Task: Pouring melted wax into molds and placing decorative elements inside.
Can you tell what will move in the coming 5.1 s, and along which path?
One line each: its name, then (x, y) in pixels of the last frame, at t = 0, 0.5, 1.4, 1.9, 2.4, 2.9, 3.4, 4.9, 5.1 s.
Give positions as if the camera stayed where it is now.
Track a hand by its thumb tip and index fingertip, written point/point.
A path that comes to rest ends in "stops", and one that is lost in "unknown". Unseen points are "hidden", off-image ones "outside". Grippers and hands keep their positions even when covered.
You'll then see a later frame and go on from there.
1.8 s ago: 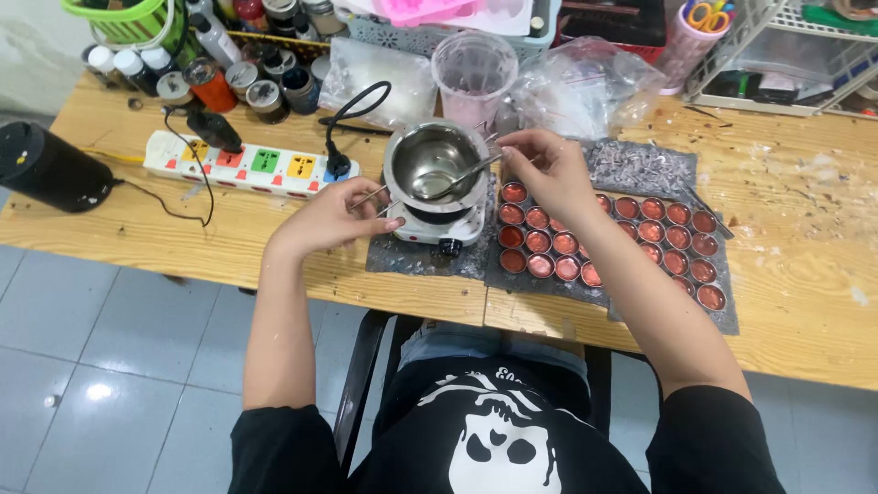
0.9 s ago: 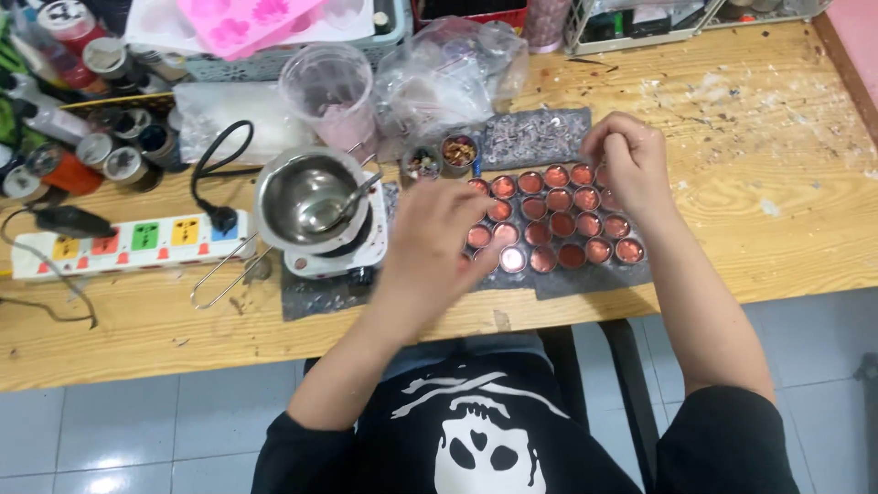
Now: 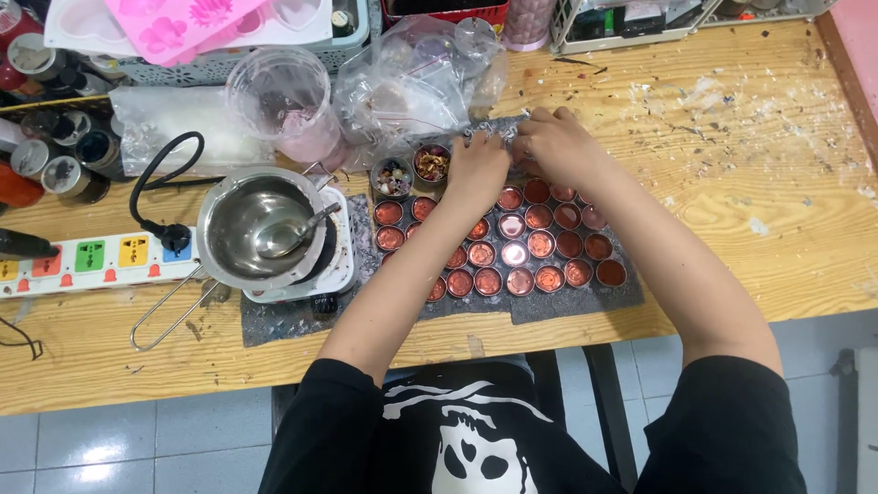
small candle wick with metal tab: hidden hidden hidden hidden (512, 158) (493, 218) (464, 257) stops
left hand: (495, 167)/(498, 163) (494, 180)/(495, 172) (494, 181)/(497, 167) (495, 184)/(498, 170) (510, 177)/(507, 157) (493, 218)/(498, 205) (468, 253)/(472, 245) (466, 269)/(461, 251) (468, 269)/(464, 251)
right hand: (531, 170)/(524, 161) (526, 167)/(522, 160) (518, 168)/(512, 161) (521, 171)/(517, 163) (527, 163)/(524, 153) (502, 230)/(500, 220) (471, 261)/(470, 261) (480, 259)/(485, 250) (480, 259)/(487, 249)

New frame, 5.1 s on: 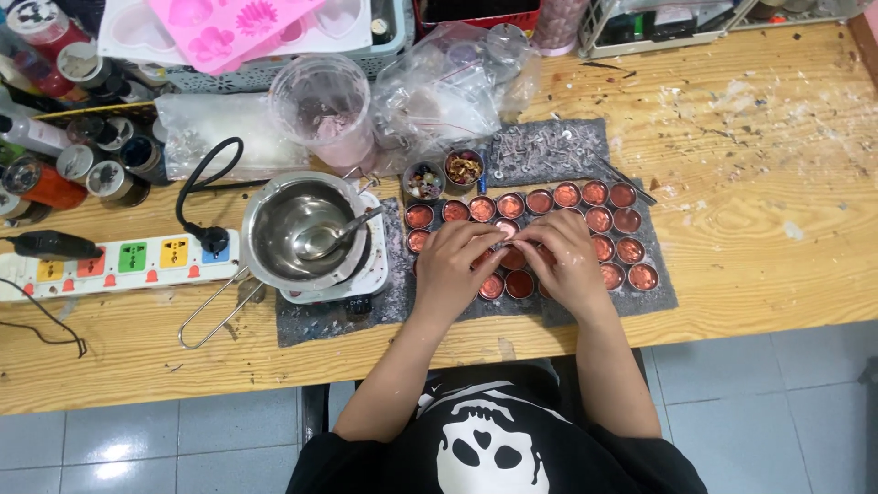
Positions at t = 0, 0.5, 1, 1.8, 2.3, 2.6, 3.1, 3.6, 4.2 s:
small candle wick with metal tab: (509, 243) (571, 233) (627, 209) (621, 205) (630, 215) stops
small candle wick with metal tab: hidden hidden hidden hidden hidden hidden hidden (575, 141) (515, 205)
left hand: (505, 253)/(500, 236) (534, 260)/(527, 220) (588, 247)/(595, 215) (600, 237)/(599, 211) (554, 197)/(550, 172) (533, 170)/(541, 150) (545, 161)/(548, 162) (566, 153)/(572, 130) (510, 215)/(516, 195)
right hand: (516, 243)/(524, 233) (574, 230)/(581, 223) (631, 210)/(640, 204) (622, 210)/(630, 206) (639, 184)/(649, 171) (590, 149)/(591, 136) (573, 155)/(576, 149) (585, 145)/(591, 143) (528, 212)/(526, 201)

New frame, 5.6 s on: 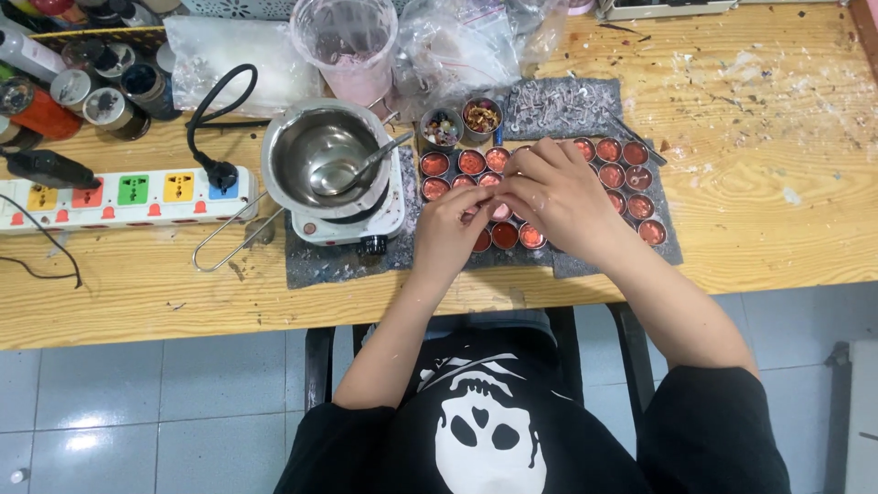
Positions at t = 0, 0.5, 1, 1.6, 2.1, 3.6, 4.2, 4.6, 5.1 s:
small candle wick with metal tab: (495, 196) (491, 206) (512, 192) (465, 209) (475, 204) (562, 148) (568, 157) (587, 158) (611, 185)
left hand: (495, 205)/(491, 190) (503, 218)/(494, 198) (503, 264)/(477, 220) (493, 284)/(446, 232) (476, 278)/(446, 228) (558, 157)/(558, 145) (566, 167)/(563, 147) (552, 172)/(549, 142) (567, 201)/(579, 182)
right hand: (500, 207)/(498, 191) (499, 214)/(505, 201) (528, 202)/(531, 190) (475, 215)/(476, 204) (490, 209)/(487, 198) (570, 155)/(573, 141) (577, 162)/(584, 152) (596, 165)/(603, 153) (620, 192)/(622, 181)

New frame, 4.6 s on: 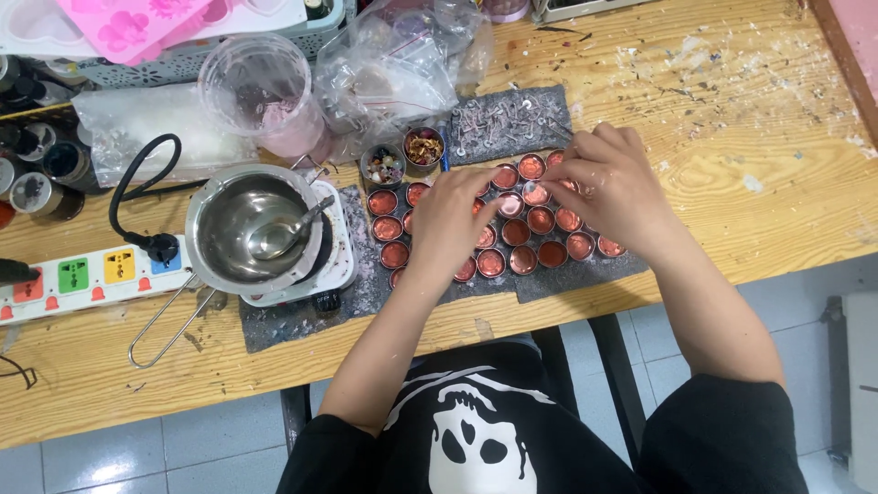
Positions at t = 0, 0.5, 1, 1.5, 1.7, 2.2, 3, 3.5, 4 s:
small candle wick with metal tab: (535, 187) (567, 206) (565, 210) (566, 211) (568, 212) (578, 216) (444, 179) stops
left hand: (503, 203)/(495, 171) (524, 228)/(534, 206) (545, 236)/(561, 209) (544, 236)/(561, 209) (537, 231)/(555, 206) (473, 233)/(477, 205) (437, 213)/(437, 182) stops
right hand: (546, 193)/(550, 181) (578, 213)/(578, 202) (573, 219)/(578, 211) (573, 217)/(579, 211) (580, 217)/(583, 208) (589, 224)/(592, 214) (455, 191)/(459, 183) stops

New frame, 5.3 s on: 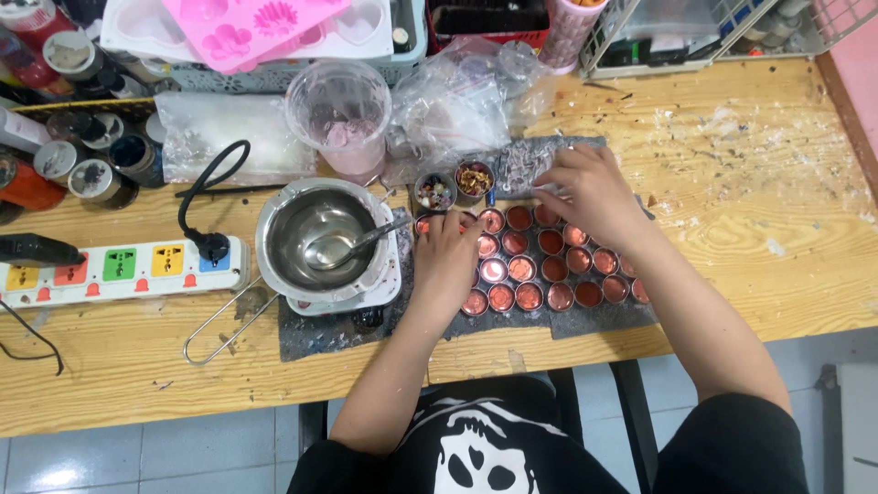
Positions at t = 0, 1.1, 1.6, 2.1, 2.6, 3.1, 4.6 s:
small candle wick with metal tab: hidden hidden hidden (535, 147) (556, 154) (553, 185) (518, 234)
left hand: (475, 247)/(480, 222) (505, 189)/(504, 188) (505, 187)/(502, 187) (504, 194)/(503, 191) (537, 184)/(535, 159) (546, 182)/(548, 178) (513, 226)/(517, 223)
right hand: (539, 198)/(541, 188) (538, 168)/(521, 164) (529, 171)/(533, 158) (539, 155)/(540, 138) (569, 162)/(564, 149) (566, 199)/(567, 185) (524, 247)/(526, 236)

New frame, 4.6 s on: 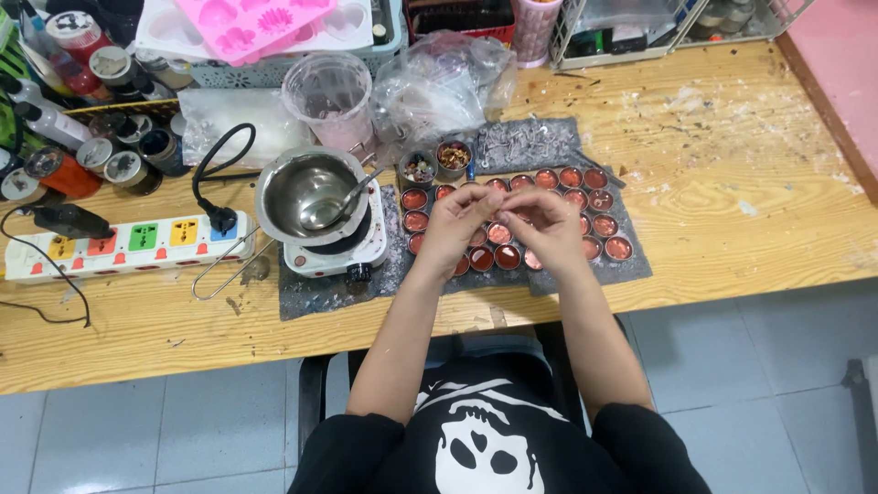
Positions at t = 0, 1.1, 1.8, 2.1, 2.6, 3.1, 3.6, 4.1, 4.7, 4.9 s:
small candle wick with metal tab: (499, 206) (496, 203) (499, 206) (498, 211) (508, 214) (511, 220) (513, 223) (514, 229) (509, 239) (509, 240)
left hand: (493, 197)/(499, 198) (489, 206)/(491, 200) (496, 214)/(494, 208) (499, 220)/(497, 210) (505, 226)/(502, 214) (507, 231)/(501, 220) (509, 235)/(499, 221) (511, 242)/(507, 221) (505, 249)/(502, 236) (507, 248)/(500, 240)
right hand: (505, 217)/(506, 206) (501, 214)/(505, 204) (505, 216)/(500, 204) (506, 222)/(505, 205) (514, 218)/(515, 210) (514, 226)/(519, 217) (517, 226)/(521, 216) (519, 238)/(522, 226) (517, 248)/(517, 232) (518, 249)/(517, 234)

